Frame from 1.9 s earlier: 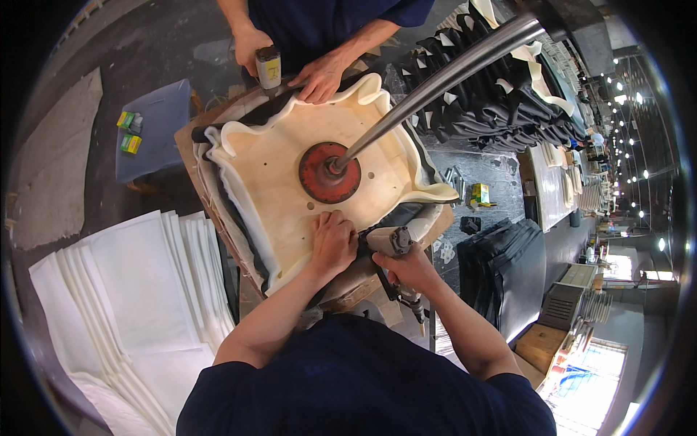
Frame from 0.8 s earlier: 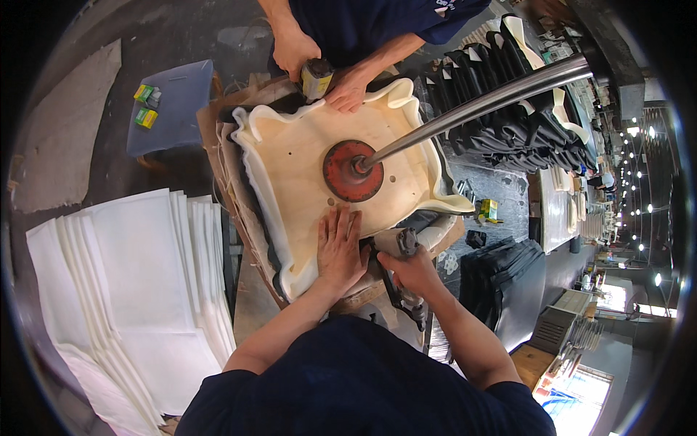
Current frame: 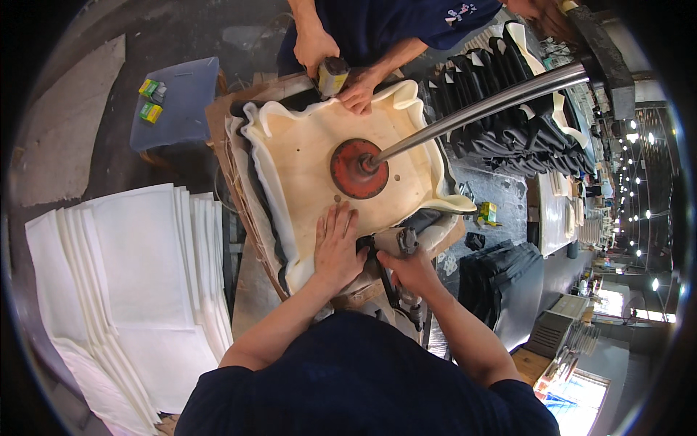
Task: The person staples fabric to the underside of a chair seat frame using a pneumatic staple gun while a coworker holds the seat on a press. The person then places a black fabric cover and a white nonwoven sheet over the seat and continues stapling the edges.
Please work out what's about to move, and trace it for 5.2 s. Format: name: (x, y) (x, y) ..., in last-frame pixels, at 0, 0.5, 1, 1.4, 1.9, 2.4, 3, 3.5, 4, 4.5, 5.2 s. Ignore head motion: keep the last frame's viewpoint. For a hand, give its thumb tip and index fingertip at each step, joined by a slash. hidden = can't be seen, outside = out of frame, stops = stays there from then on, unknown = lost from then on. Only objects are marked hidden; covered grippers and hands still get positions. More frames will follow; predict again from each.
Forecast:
grey pneumatic staple gun: (396, 247) (420, 253) (429, 235) (425, 227) (416, 225) (425, 226) (416, 221) (430, 222) (439, 218) (429, 215) (428, 220)
left hand: (363, 249)/(353, 210) (365, 263)/(367, 233) (368, 279)/(387, 250) (369, 277)/(386, 249) (367, 276)/(385, 247) (378, 277)/(396, 250) (369, 276)/(387, 247) (379, 280)/(398, 247) (385, 276)/(405, 244) (380, 277)/(397, 246) (380, 278)/(395, 248)
right hand: (378, 255)/(385, 257) (404, 256)/(408, 250) (411, 237)/(414, 239) (403, 236)/(408, 237) (398, 237)/(408, 222) (404, 234)/(411, 224) (398, 230)/(404, 228) (411, 228)/(418, 220) (418, 221)/(425, 214) (410, 222)/(419, 213) (413, 225)/(421, 217)

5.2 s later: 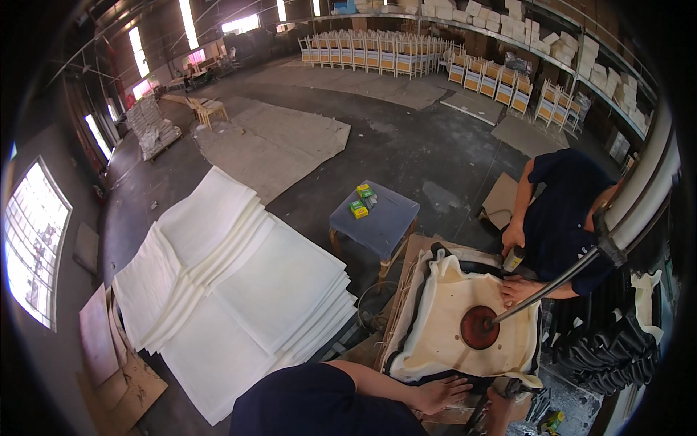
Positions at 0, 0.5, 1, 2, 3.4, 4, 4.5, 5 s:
grey pneumatic staple gun: (504, 389) (499, 388) (499, 389) (497, 387) outside (471, 431) stops
plywood chair seat with foam and black cover: (468, 326) (468, 326) (468, 326) (468, 326) (466, 338) (472, 337) stops
padded rotating seat jig with cardboard base: (402, 302) (402, 302) (402, 302) (402, 302) (418, 293) stops
left hand: (445, 411)/(471, 393) (442, 407)/(467, 392) (442, 408)/(468, 393) (442, 406)/(467, 391) (424, 399)/(435, 391) (465, 400)/(478, 393) (448, 395)/(453, 389) (450, 405)/(459, 396)
right hand: (491, 388)/(500, 387) (484, 389)/(489, 390) (483, 387)/(486, 393) (481, 387)/(485, 394) outside (461, 428)/(468, 424) (463, 424)/(477, 417) (463, 423)/(477, 417)

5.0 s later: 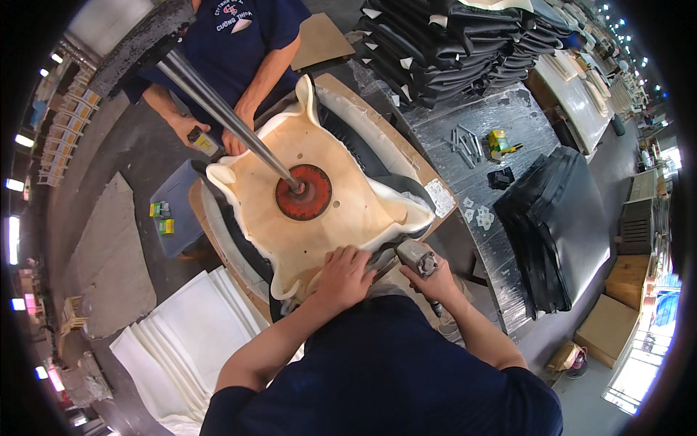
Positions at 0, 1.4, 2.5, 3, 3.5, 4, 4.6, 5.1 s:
grey pneumatic staple gun: (416, 259) (400, 227) (403, 223) (402, 225) (405, 227) (403, 225) (412, 243) (409, 240)
left hand: (368, 274)/(365, 259) (383, 239)/(377, 239) (380, 235)/(376, 233) (380, 237)/(377, 235) (381, 233)/(379, 233) (380, 233)/(379, 233) (348, 284)/(338, 272) (340, 282)/(333, 275)
right hand: (401, 270)/(409, 247) (386, 238)/(397, 240) (391, 238)/(400, 240) (390, 240)/(401, 241) (394, 241)/(401, 239) (391, 238)/(398, 238) (393, 251)/(402, 250) (391, 250)/(402, 240)

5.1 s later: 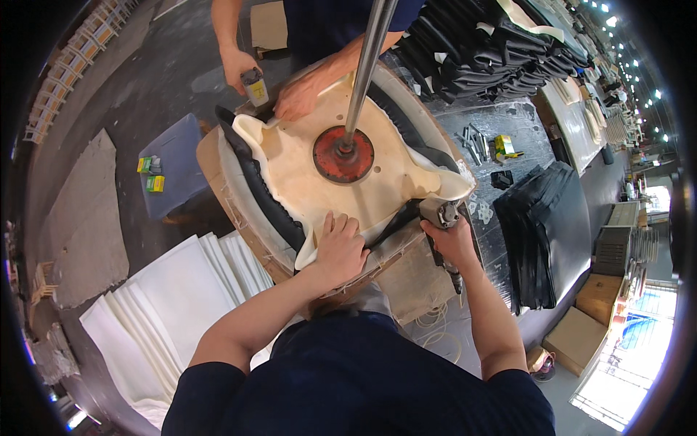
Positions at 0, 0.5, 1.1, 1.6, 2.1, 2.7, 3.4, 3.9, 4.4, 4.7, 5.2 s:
grey pneumatic staple gun: (439, 216) (427, 228) (397, 229) (399, 231) (463, 240) (437, 205) (436, 199) (431, 199) (431, 205) (427, 202) (425, 207)
left hand: (365, 252)/(357, 244) (367, 240)/(360, 238) (371, 237)/(367, 236) (368, 235)/(362, 232) (406, 216)/(397, 207) (408, 207)/(404, 205) (409, 207)/(407, 202) (410, 208)/(405, 204) (407, 210)/(402, 209) stops
right hand: (422, 223)/(431, 216) (411, 241)/(416, 238) (381, 241)/(388, 243) (384, 244)/(392, 238) (444, 250)/(449, 238) (422, 214)/(430, 215) (422, 211)/(430, 213) (416, 209)/(425, 206) (417, 217)/(425, 219) (412, 213)/(424, 211) (413, 220)/(426, 224)

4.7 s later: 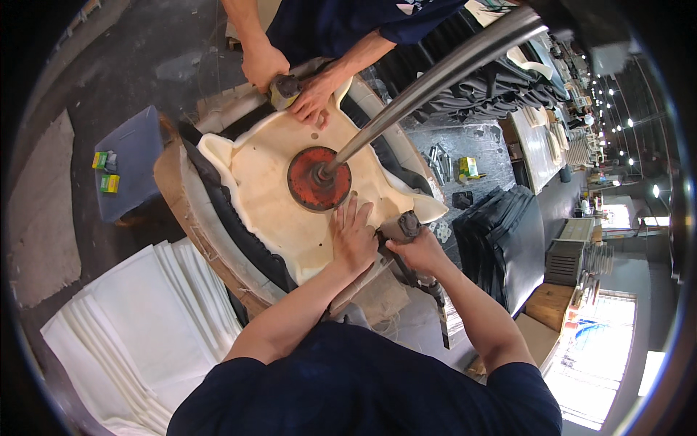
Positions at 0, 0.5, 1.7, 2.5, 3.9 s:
grey pneumatic staple gun: (400, 233) (398, 239) (395, 244) (390, 248) (386, 253)
left hand: (376, 238)/(370, 236) (374, 241)/(368, 238) (367, 247)/(358, 241) (362, 250)/(354, 241) (349, 248)/(349, 246)
right hand: (385, 244)/(395, 240) (386, 252)/(397, 254) (382, 256)/(387, 252) (376, 262)/(382, 258) (372, 267)/(379, 265)

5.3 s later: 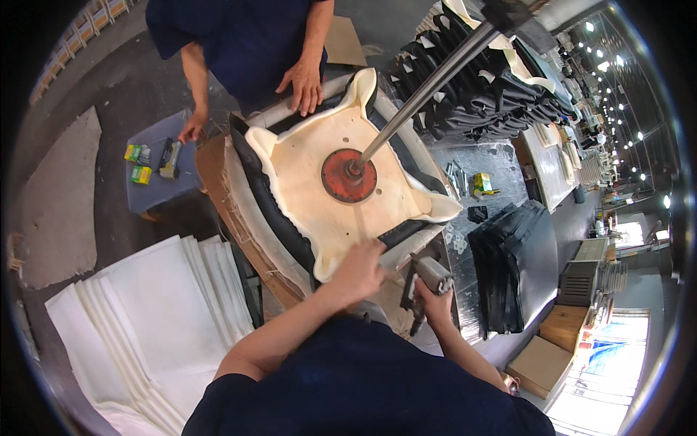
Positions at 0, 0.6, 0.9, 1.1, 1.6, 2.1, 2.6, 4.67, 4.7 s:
grey pneumatic staple gun: (429, 278) (435, 287) (445, 288) (452, 291) (443, 274) (431, 306) (426, 312) (452, 225) (453, 227)
left hand: (383, 273)/(381, 243) (357, 279)/(362, 252) (349, 285)/(360, 256) (353, 285)/(361, 257) (368, 278)/(368, 264) (368, 278)/(372, 270) (387, 273)/(390, 267) (429, 247)/(434, 231) (430, 249)/(436, 234)
right hand: (414, 277)/(419, 275) (422, 288)/(427, 286) (438, 293)/(444, 293) (440, 293)/(446, 293) (433, 278)/(439, 271) (409, 312)/(417, 311) (416, 314)/(424, 310) (455, 235)/(460, 233) (453, 239)/(458, 237)

